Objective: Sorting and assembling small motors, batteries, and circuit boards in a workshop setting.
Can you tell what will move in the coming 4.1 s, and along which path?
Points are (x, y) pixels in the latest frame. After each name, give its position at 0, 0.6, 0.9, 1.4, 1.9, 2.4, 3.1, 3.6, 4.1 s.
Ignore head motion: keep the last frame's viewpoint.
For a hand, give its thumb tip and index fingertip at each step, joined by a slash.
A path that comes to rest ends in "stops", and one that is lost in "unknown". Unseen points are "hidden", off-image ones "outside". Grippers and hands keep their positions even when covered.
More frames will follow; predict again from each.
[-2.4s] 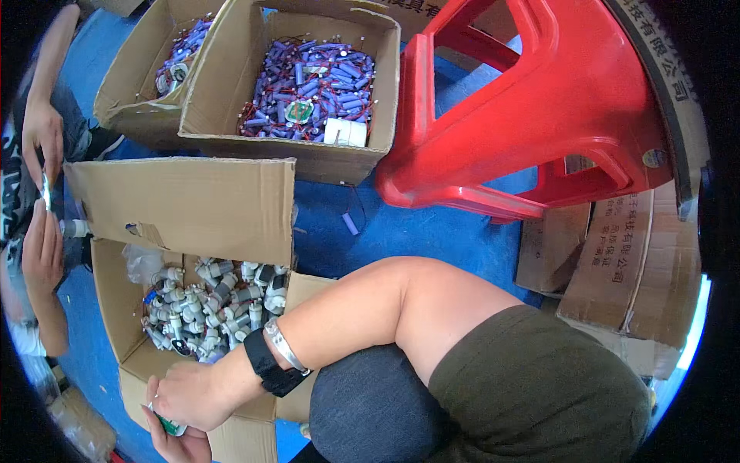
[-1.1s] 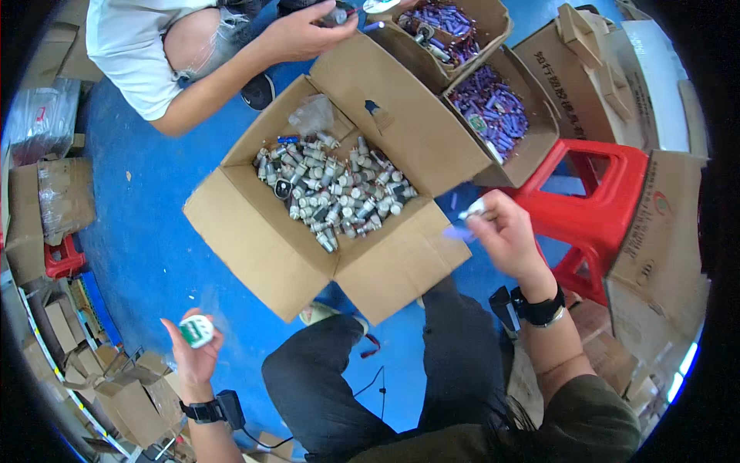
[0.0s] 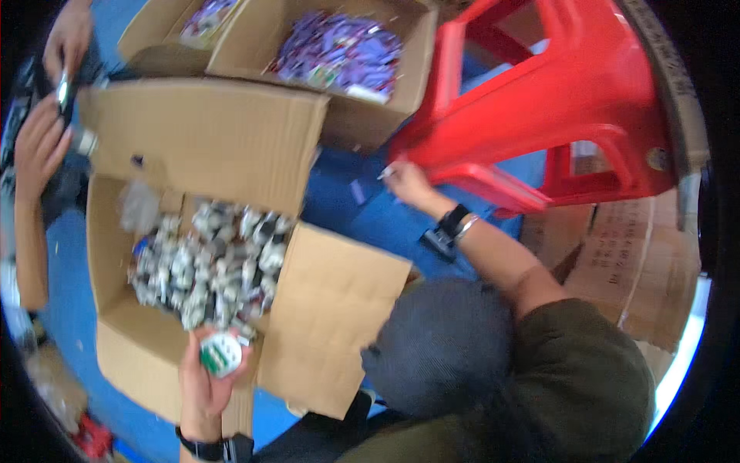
white control panel with green circuit board: (220, 354) (197, 331) (211, 343) (193, 433) hidden hidden hidden hidden hidden
cardboard box of small motors: (202, 260) (202, 260) (202, 260) (202, 260) (217, 276) (209, 282) (195, 251) (190, 253) (185, 248)
purple battery with wire leads: hidden hidden hidden hidden hidden (410, 198) (410, 198) (412, 197) (431, 222)
left hand: (192, 331)/(219, 328) (133, 313)/(186, 287) (160, 319)/(195, 297) (183, 435)/(185, 429) (215, 403)/(217, 395) (125, 447)/(117, 438) (238, 415)/(228, 396) (228, 409)/(223, 402) (219, 399)/(213, 391)
right hand: (388, 177)/(389, 176) (245, 361)/(177, 327) (224, 345)/(187, 329) (266, 226)/(258, 211) (403, 329)/(340, 323) (231, 253)/(223, 241) (453, 118)/(450, 110) (410, 196)/(414, 195) (429, 220)/(439, 220)

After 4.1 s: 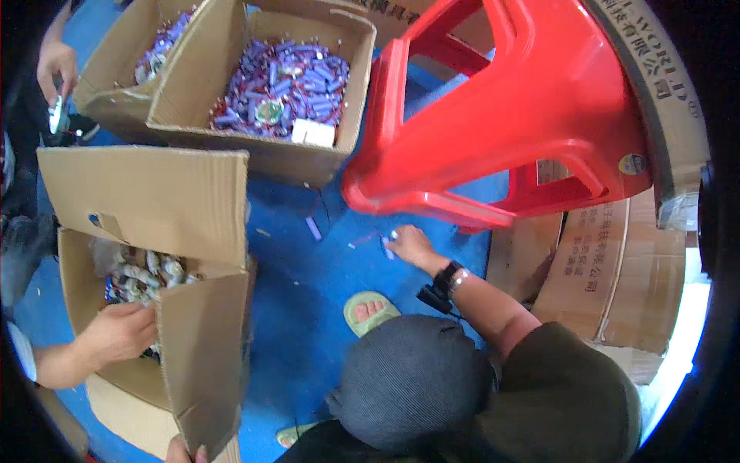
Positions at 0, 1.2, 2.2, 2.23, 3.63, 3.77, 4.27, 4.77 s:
cardboard box of small motors: (150, 301) (160, 312) stops
purple battery with wire leads: hidden hidden (174, 122) (176, 121) (198, 184) (219, 151) (282, 131) (330, 120)
left hand: (200, 448)/(194, 441) (219, 461)/(212, 447) outside/(219, 449) outside/(219, 449) (227, 462)/(218, 446) (226, 462)/(217, 446) (223, 461)/(217, 450) (220, 459)/(215, 448)
right hand: (386, 245)/(397, 243) (289, 102)/(295, 104) (228, 1)/(224, 13) outside/(221, 12) outside outside (326, 16)/(311, 30) (332, 62)/(334, 61)

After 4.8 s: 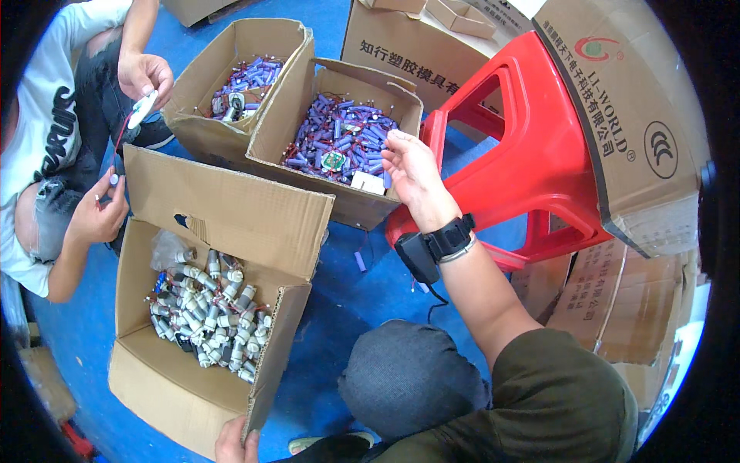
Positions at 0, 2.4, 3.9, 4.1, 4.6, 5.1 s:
cardboard box of small motors: (212, 310) (164, 303) (192, 308) (192, 308) (198, 306) (191, 309)
left hand: (252, 435)/(249, 426) outside (220, 404)/(203, 383) (186, 389)/(158, 383) (214, 398)/(195, 383) (213, 406)/(205, 391)
right hand: (391, 135)/(392, 133) (359, 183)/(356, 179) (361, 172)/(367, 178) (361, 170)/(367, 177) (360, 173)/(369, 179) (358, 172)/(363, 162)

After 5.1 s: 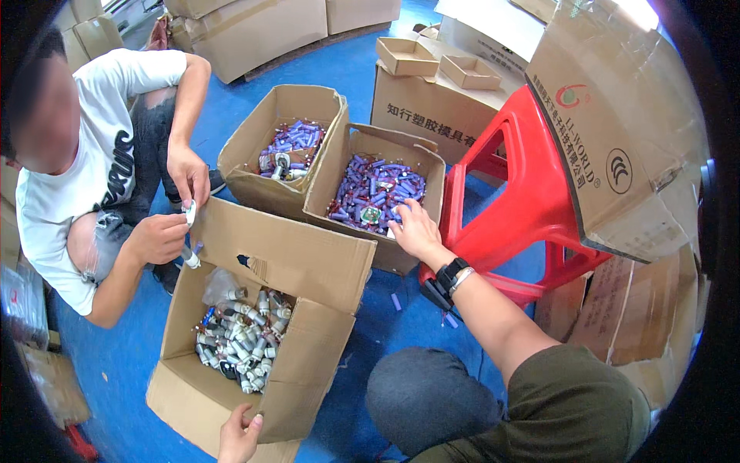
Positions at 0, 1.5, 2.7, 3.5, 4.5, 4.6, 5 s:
cardboard box of small motors: (249, 336) (251, 340) (259, 339) (247, 343) (255, 339) (257, 339) (268, 331)
left hand: (259, 418)/(252, 407) (269, 423)/(255, 410) (279, 431)/(262, 413) (284, 427)/(264, 409) (278, 422)/(260, 407) (277, 422)/(258, 406) (268, 421)/(261, 406)
right hand: (394, 224)/(398, 216) (395, 223)/(402, 227) (400, 309)/(404, 307) (340, 335)/(334, 323) (375, 238)/(380, 233) (381, 245)/(385, 237) (419, 295)/(421, 290)

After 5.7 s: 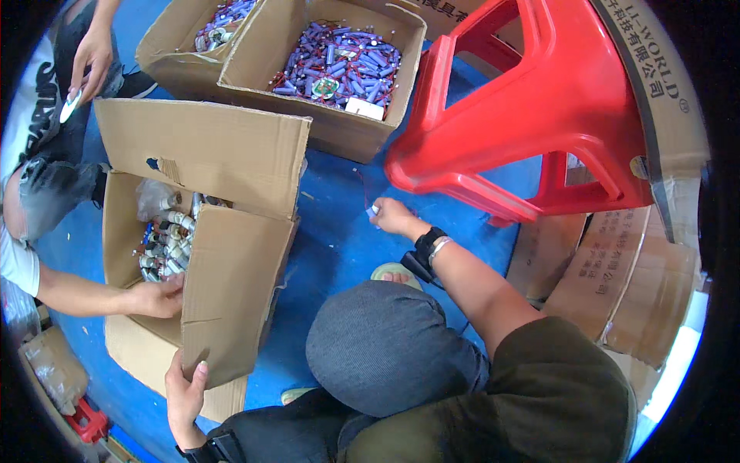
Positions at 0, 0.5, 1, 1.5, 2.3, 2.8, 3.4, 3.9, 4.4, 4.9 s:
black-faced control panel with green circuit board: (173, 292) (173, 292) (173, 292) (173, 292) (173, 292) (173, 292) (173, 292) (173, 292) (176, 292) (122, 339)
cardboard box of small motors: (194, 249) (194, 249) (207, 272) (198, 266) (204, 277) (204, 283) (202, 278) (203, 253) stops
purple battery with wire leads: (372, 215) (396, 226) (409, 220) stops
left hand: (204, 365)/(195, 347) (214, 381)/(203, 358) (248, 398)/(228, 372) (173, 407)/(177, 398) (178, 416)/(168, 385) (198, 400)/(182, 370) (176, 404)/(158, 367) (184, 378)/(189, 374) (207, 389)/(211, 385) (165, 402)/(162, 391)
right hand: (372, 219)/(372, 211) (396, 230)/(401, 224) (276, 264)/(232, 226) (247, 245)/(229, 235) (268, 417)/(250, 422) (279, 416)/(270, 417) (315, 382)/(284, 374) (216, 335)/(209, 323) (175, 281)/(174, 278) (133, 323)/(125, 323)

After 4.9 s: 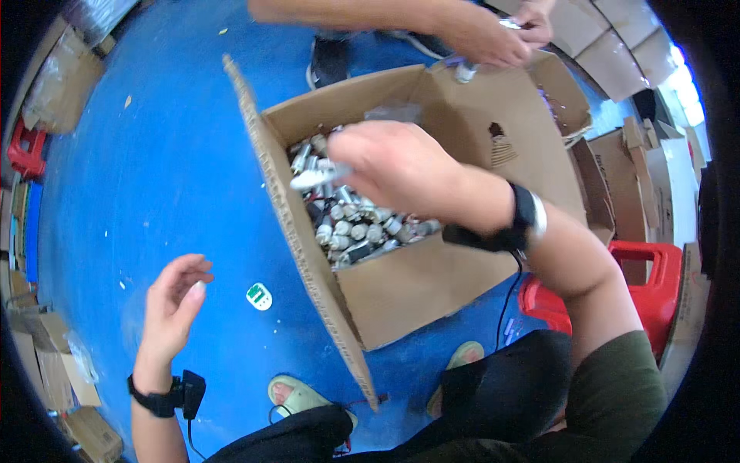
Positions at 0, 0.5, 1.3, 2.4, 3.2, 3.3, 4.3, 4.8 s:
black-faced control panel with green circuit board: (318, 177) (545, 296) (402, 247) (449, 400) (464, 406) (467, 405) (462, 402) (468, 400)
cardboard box of small motors: (387, 208) (387, 208) (386, 192) (431, 214) stops
purple battery with wire leads: hidden hidden hidden hidden hidden hidden (604, 199) (570, 203)
left hand: (205, 292)/(204, 270) (522, 294)/(507, 253) (396, 260)/(394, 241) (456, 421)/(460, 399) (463, 417)/(468, 394) (465, 415)/(472, 392) (460, 411)/(466, 384) (468, 409)/(473, 383)
right hand: (356, 186)/(350, 173) (538, 325)/(550, 319) (579, 173)/(577, 176) (557, 178)/(557, 183) (598, 190)/(598, 189) (596, 191)/(595, 190) (633, 190)/(631, 191) (582, 201)/(580, 203)

